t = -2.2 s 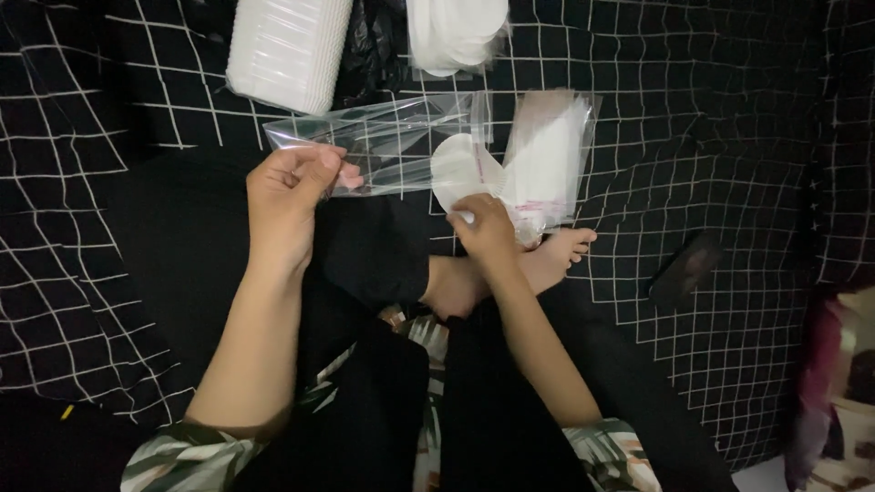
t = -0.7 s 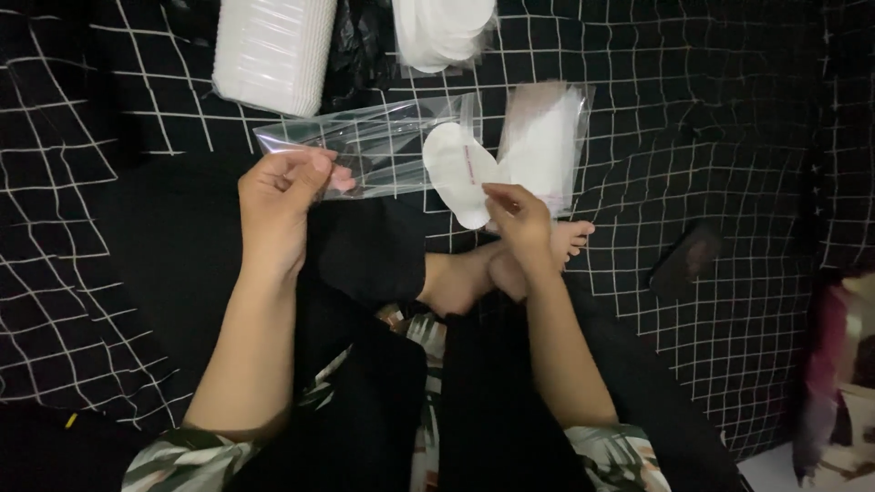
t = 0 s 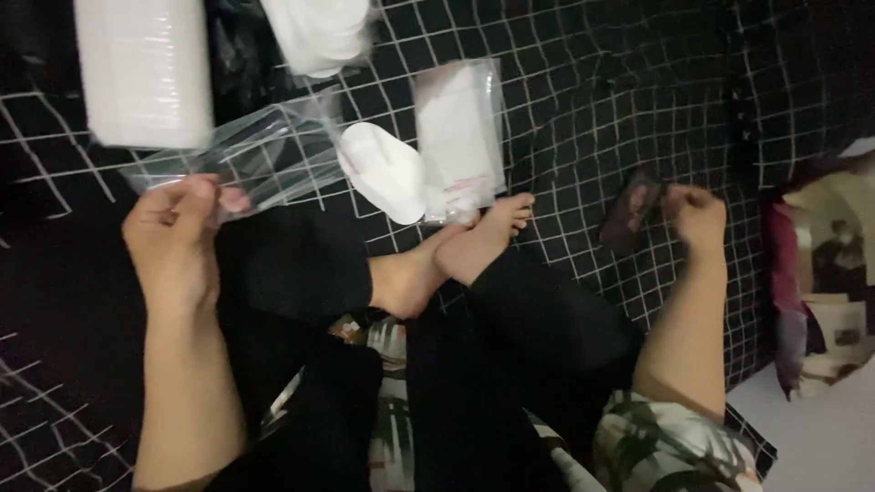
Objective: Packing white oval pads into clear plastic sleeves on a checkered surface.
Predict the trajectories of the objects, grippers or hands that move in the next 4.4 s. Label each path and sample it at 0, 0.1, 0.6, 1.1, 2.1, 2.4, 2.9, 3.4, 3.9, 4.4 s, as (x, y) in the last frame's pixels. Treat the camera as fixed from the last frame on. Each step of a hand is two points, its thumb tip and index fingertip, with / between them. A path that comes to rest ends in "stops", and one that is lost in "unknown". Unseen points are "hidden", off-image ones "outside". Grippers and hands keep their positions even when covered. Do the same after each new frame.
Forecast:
clear plastic sleeve: (246, 157) (247, 156) (237, 142) (230, 137) (228, 136) (226, 136) (223, 136) stops
left hand: (205, 178)/(210, 182) (209, 176)/(213, 181) (204, 168)/(202, 174) (193, 163)/(197, 175) (190, 166)/(193, 175) (187, 167)/(186, 173) (182, 167)/(186, 173) (179, 170)/(181, 174) stops
right hand: (671, 199)/(665, 191) (673, 223)/(668, 222) (642, 226)/(642, 232) (651, 227)/(641, 229) (652, 224)/(648, 229) stops

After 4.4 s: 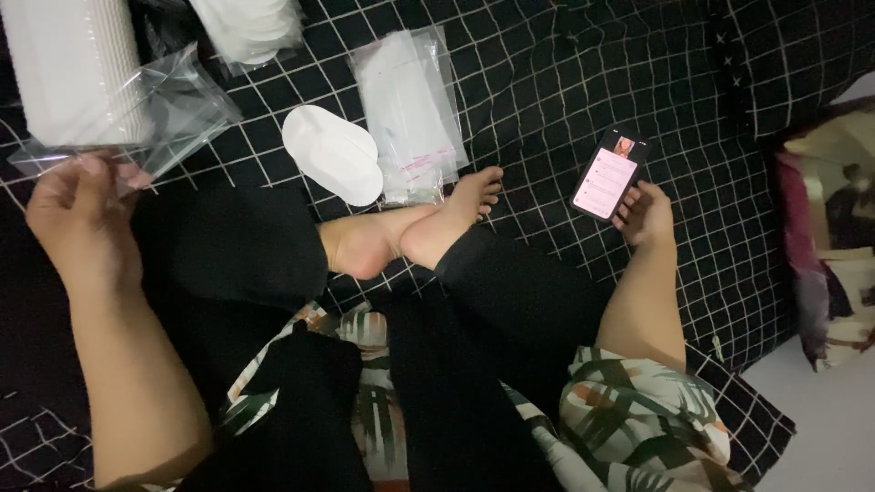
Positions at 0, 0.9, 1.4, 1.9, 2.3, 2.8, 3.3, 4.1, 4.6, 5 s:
left hand: (96, 153)/(104, 162) (110, 153)/(120, 161) (113, 151)/(125, 161) (113, 153)/(119, 163) (111, 151)/(121, 161) (113, 151)/(123, 163) (112, 150)/(123, 159) stops

